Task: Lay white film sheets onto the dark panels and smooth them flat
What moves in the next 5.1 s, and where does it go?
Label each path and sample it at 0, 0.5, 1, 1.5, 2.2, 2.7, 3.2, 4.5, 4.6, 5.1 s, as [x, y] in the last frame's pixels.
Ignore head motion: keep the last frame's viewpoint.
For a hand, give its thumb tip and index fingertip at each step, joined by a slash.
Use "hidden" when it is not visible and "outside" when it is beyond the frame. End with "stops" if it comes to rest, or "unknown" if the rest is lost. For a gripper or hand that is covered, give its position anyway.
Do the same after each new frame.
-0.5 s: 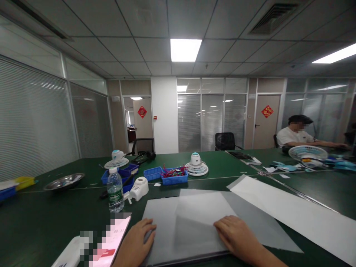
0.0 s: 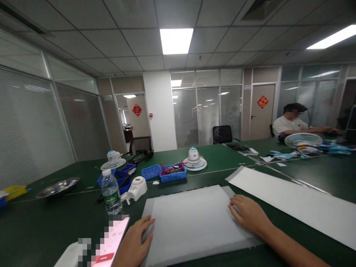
translucent film sheet: [286, 202] [286, 202] [290, 208] [201, 221] [192, 223] [192, 223] hidden hidden hidden hidden
opaque white film sheet: [292, 200] [292, 200] [292, 200] [292, 200] [289, 203] [213, 220] [193, 223] [191, 217] [191, 218] [191, 215]
left hand: [150, 234]/[154, 220] [150, 231]/[154, 219] [156, 236]/[157, 223] [157, 238]/[155, 217] [151, 238]/[155, 224] [150, 234]/[151, 218] [143, 243]/[151, 217] [151, 233]/[154, 218] [151, 234]/[153, 218] [145, 231]/[149, 214]
right hand: [229, 208]/[228, 206] [251, 198]/[247, 190] [252, 195]/[250, 195] [205, 258]/[199, 252] [255, 200]/[249, 195] [208, 249]/[194, 241] [241, 201]/[242, 194] [237, 199]/[234, 187] [237, 199]/[233, 188] [236, 207]/[233, 201]

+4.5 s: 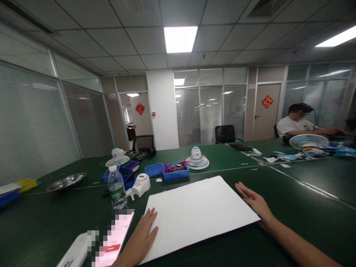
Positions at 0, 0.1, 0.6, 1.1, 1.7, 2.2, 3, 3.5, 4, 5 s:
black rectangular panel: [196, 215] [196, 215] [196, 213] [199, 209] [199, 208] [257, 207] [292, 197] [289, 215] [208, 243] [200, 229]
translucent film sheet: hidden hidden hidden hidden hidden hidden hidden hidden [292, 194] [285, 200]
opaque white film sheet: [196, 212] [196, 213] [195, 209] [197, 205] [200, 207] hidden hidden [301, 191] stops
left hand: [156, 227]/[158, 212] [157, 227]/[158, 213] [151, 225]/[153, 209] [152, 230]/[158, 213] [151, 235]/[160, 215] [154, 228]/[150, 206] [153, 230]/[150, 208] [153, 227]/[151, 208] [150, 218]/[155, 212] [162, 226]/[162, 218]
right hand: [240, 197]/[237, 185] [239, 197]/[235, 187] [238, 205]/[236, 199] [246, 194]/[243, 191] [229, 217]/[223, 215] [270, 208]/[263, 200] [292, 192]/[284, 187] [288, 199]/[278, 186] unknown

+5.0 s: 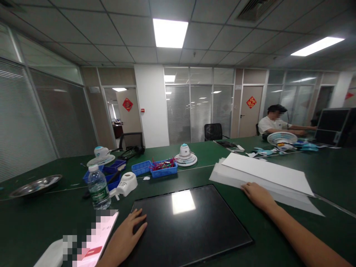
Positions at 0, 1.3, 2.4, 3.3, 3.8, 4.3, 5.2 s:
translucent film sheet: [259, 189] [185, 223] hidden hidden hidden hidden hidden
translucent film sheet: [263, 182] [263, 182] [187, 223] [184, 223] [184, 223] hidden hidden
translucent film sheet: hidden [264, 179] [264, 179] [241, 188] [227, 182] [185, 219] [188, 220]
left hand: [146, 224]/[146, 216] [142, 220]/[146, 209] [147, 227]/[144, 210] [144, 220]/[145, 211] [144, 223]/[144, 214] [143, 224]/[141, 209] [143, 224]/[145, 211]
right hand: [243, 187]/[243, 187] [239, 188]/[245, 182] [211, 222]/[203, 216] [234, 190]/[234, 187] [229, 190]/[228, 191] [203, 256]/[204, 244] [231, 191]/[230, 185]

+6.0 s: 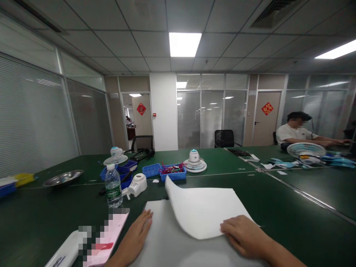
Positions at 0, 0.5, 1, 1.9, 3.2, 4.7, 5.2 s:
black rectangular panel: hidden hidden hidden hidden [194, 220] hidden [290, 202]
opaque white film sheet: [207, 210] [189, 226] [191, 230] [190, 232] [194, 216] hidden [286, 197]
left hand: [150, 223]/[153, 214] [146, 215]/[150, 209] [138, 223]/[147, 211] [143, 218]/[145, 210] [139, 228]/[149, 215] [149, 229]/[147, 213] [149, 229]/[146, 213]
right hand: [231, 236]/[225, 234] [223, 266]/[227, 258] outside/[211, 253] outside/[206, 259] unknown

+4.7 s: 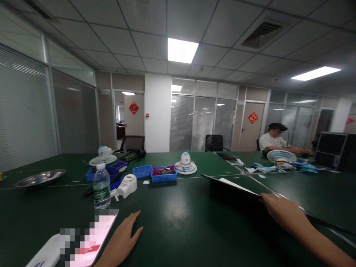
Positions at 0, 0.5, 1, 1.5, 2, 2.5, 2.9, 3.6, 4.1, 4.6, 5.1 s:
black rectangular panel: hidden [265, 200] [261, 194] [233, 219] [182, 227] [181, 223] stops
translucent film sheet: hidden hidden hidden [256, 202] [256, 202] [256, 202] [262, 203] [208, 217] [184, 220] stops
translucent film sheet: hidden hidden hidden hidden hidden [259, 200] [259, 200] [259, 200] [259, 200] [258, 203] [202, 219]
opaque white film sheet: hidden [260, 192] [255, 182] stops
left hand: [141, 227]/[139, 212] [141, 227]/[138, 212] [141, 227]/[139, 212] [140, 217]/[139, 210] [145, 222]/[146, 213] [148, 222]/[148, 215] [148, 223]/[149, 215] [146, 220]/[146, 211] [146, 220]/[148, 212] [145, 224]/[147, 213] [145, 220]/[147, 212]

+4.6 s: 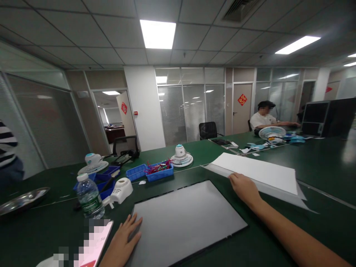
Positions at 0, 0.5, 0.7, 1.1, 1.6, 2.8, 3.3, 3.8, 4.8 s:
translucent film sheet: [255, 186] [198, 216] [190, 218] [183, 220] [183, 220] hidden hidden hidden hidden
translucent film sheet: [257, 178] [257, 178] [257, 178] [257, 178] [257, 178] [187, 218] [183, 220] [183, 220] hidden
opaque white film sheet: [256, 171] [256, 171] [256, 171] [256, 171] [256, 171] [256, 171] [256, 171] [239, 177] [174, 214]
left hand: [139, 232]/[141, 219] [138, 229]/[140, 218] [141, 230]/[140, 217] [140, 232]/[142, 219] [141, 234]/[138, 220] [139, 231]/[137, 219] [137, 234]/[141, 217] [140, 234]/[140, 220] [129, 220]/[134, 214]
right hand: [231, 179]/[230, 181] [192, 252]/[195, 246] [198, 227]/[191, 219] [234, 183]/[238, 180] [235, 183]/[237, 182] [194, 258]/[187, 245] [220, 192]/[219, 182] [230, 187]/[230, 186] [215, 241]/[214, 237]

